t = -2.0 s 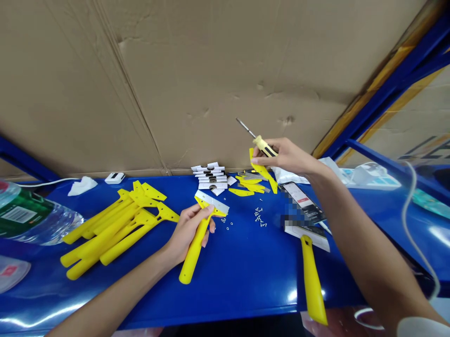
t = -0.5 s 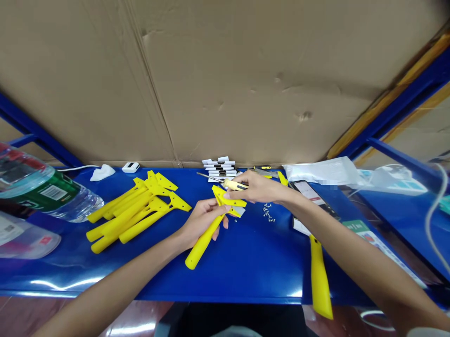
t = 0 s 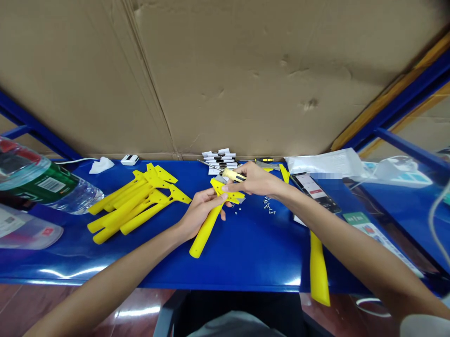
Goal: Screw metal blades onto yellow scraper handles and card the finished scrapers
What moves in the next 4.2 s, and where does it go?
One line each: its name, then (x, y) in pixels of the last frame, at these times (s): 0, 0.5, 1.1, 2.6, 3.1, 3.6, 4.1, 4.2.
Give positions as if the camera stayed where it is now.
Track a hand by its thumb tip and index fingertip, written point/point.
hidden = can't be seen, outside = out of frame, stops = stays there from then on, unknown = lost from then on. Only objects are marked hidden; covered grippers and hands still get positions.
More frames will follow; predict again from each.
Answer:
yellow and black screwdriver: (228, 173) (227, 167) (227, 169) (279, 148) (271, 143) (261, 162) (255, 160) (251, 161)
yellow plastic blade clamp plate: (284, 173) (284, 173) (284, 173) (284, 173) (273, 163) (264, 172) hidden hidden
right hand: (225, 191)/(229, 190) (223, 189)/(229, 181) (222, 190)/(228, 182) (283, 165)/(284, 161) (264, 163)/(273, 160) (260, 177)/(260, 170) (244, 179)/(253, 174) (238, 184)/(254, 176)

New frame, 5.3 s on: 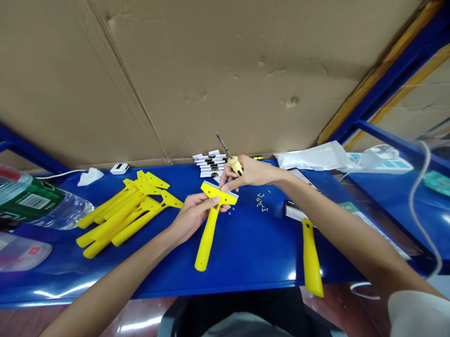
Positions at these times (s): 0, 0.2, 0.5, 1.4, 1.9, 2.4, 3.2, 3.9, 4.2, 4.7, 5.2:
yellow scraper handle with metal blade: (210, 226) (208, 219) (199, 203) (196, 202) (205, 215) (204, 215) (193, 202) (206, 225) (207, 231) stops
yellow and black screwdriver: (233, 161) (240, 162) (231, 194) (230, 199) (222, 177) (226, 172) (227, 205) (222, 183) (219, 194) (224, 196) (225, 188)
yellow plastic blade clamp plate: (219, 195) (212, 188) (194, 175) (193, 175) (207, 185) (206, 185) (188, 172) (221, 199) (224, 204) stops
left hand: (221, 197)/(226, 197) (216, 191)/(218, 195) (200, 177)/(201, 179) (198, 177)/(199, 178) (213, 188)/(216, 189) (211, 187)/(214, 188) (192, 173)/(194, 176) (222, 199)/(225, 201) (224, 205)/(228, 202) stops
right hand: (222, 190)/(239, 175) (227, 183)/(248, 174) (235, 213)/(240, 197) (235, 213)/(235, 210) (215, 189)/(218, 189) (218, 189)/(224, 184) (233, 217)/(231, 216) (218, 190)/(218, 191) (218, 200)/(220, 202) (226, 201)/(232, 204) (221, 195)/(217, 193)

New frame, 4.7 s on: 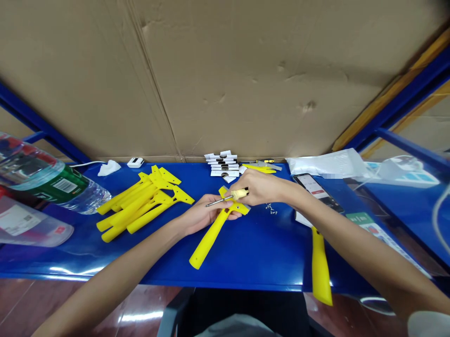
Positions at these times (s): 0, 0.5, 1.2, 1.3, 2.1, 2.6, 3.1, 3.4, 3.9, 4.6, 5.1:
yellow scraper handle with metal blade: (215, 227) (214, 227) (220, 207) (221, 203) (213, 197) (204, 197) (204, 194) (205, 195) (209, 200) stops
yellow and black screwdriver: (235, 195) (237, 187) (240, 168) (240, 168) (254, 151) (281, 173) (275, 181) (277, 167) (259, 160) (238, 175) (238, 170)
yellow plastic blade clamp plate: (235, 202) (234, 201) (236, 188) (238, 187) hidden hidden hidden hidden hidden hidden hidden
left hand: (235, 203)/(238, 203) (235, 202)/(239, 203) (232, 201)/(223, 169) (230, 205)/(238, 184) (224, 191)/(220, 175) (209, 193)/(210, 171) (210, 191)/(210, 171) (212, 191)/(211, 172) (217, 190)/(214, 171) stops
right hand: (237, 199)/(242, 203) (233, 193)/(228, 191) (230, 185)/(236, 182) (231, 183)/(237, 181) (242, 161)/(242, 165) (283, 193)/(292, 182) (280, 198)/(286, 195) (278, 178)/(284, 179) (252, 172)/(256, 172) (233, 184)/(239, 182) (229, 182)/(236, 179)

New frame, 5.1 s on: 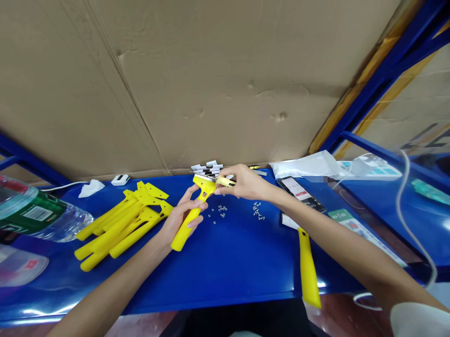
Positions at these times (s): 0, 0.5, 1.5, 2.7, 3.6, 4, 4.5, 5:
yellow scraper handle with metal blade: (193, 213) (194, 213) (195, 212) (188, 204) (189, 207) (190, 207) (192, 211) (189, 212)
yellow and black screwdriver: (221, 181) (221, 181) (224, 177) (243, 165) (231, 175) (230, 175) (227, 180) (213, 181)
left hand: (202, 202)/(198, 185) (201, 201)/(197, 184) (202, 203)/(199, 185) (195, 195)/(190, 177) (197, 198)/(192, 180) (197, 198)/(192, 179) (200, 203)/(198, 179) (197, 201)/(196, 177)
right hand: (213, 194)/(220, 189) (213, 191)/(221, 189) (212, 193)/(222, 188) (244, 173)/(237, 167) (231, 181)/(228, 176) (232, 180)/(230, 175) (227, 190)/(223, 182) (211, 189)/(208, 180)

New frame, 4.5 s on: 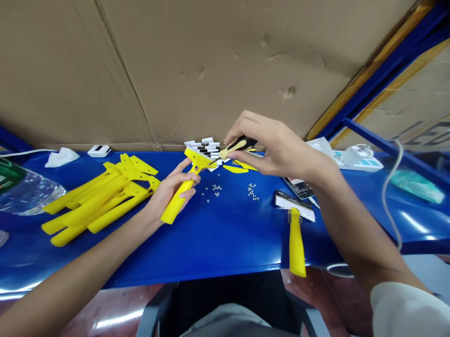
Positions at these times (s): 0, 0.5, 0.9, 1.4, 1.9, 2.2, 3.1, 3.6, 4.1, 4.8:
yellow and black screwdriver: (231, 149) (214, 147) (218, 144) (226, 143) (226, 144) (224, 144) (223, 144) (226, 146) stops
right hand: (231, 159)/(226, 151) (213, 157)/(209, 146) (218, 153)/(216, 145) (220, 148)/(221, 141) (226, 151)/(222, 146) (225, 152)/(221, 145) (225, 151)/(221, 148) (223, 154)/(224, 149) (228, 154)/(224, 150) (222, 155)/(226, 146)

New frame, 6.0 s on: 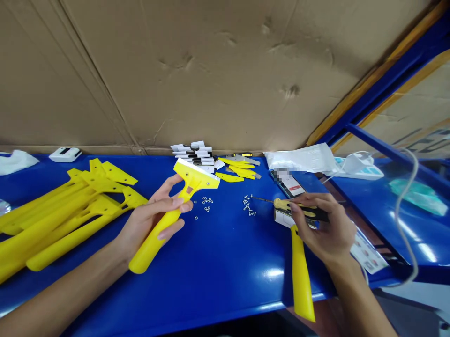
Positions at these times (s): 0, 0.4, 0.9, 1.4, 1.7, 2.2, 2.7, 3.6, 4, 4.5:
yellow scraper handle with metal blade: (174, 213) (176, 215) (184, 224) (190, 231) (186, 239) stops
yellow and black screwdriver: (290, 206) (297, 202) (348, 182) (266, 193) (259, 190) (252, 192) (250, 193) (251, 199) stops
small metal screw: (250, 198) (254, 192) (261, 163) (204, 192) (208, 195) (205, 200) (205, 201) stops
left hand: (181, 202)/(184, 177) (187, 202)/(191, 177) (197, 207)/(201, 188) (205, 214)/(211, 200) (204, 218)/(213, 203) stops
right hand: (290, 206)/(302, 205) (296, 203)/(314, 203) (364, 173)/(413, 179) (270, 187)/(292, 190) (267, 183)/(281, 186) (259, 183)/(271, 184) (255, 184)/(267, 184) (256, 193)/(272, 194) stops

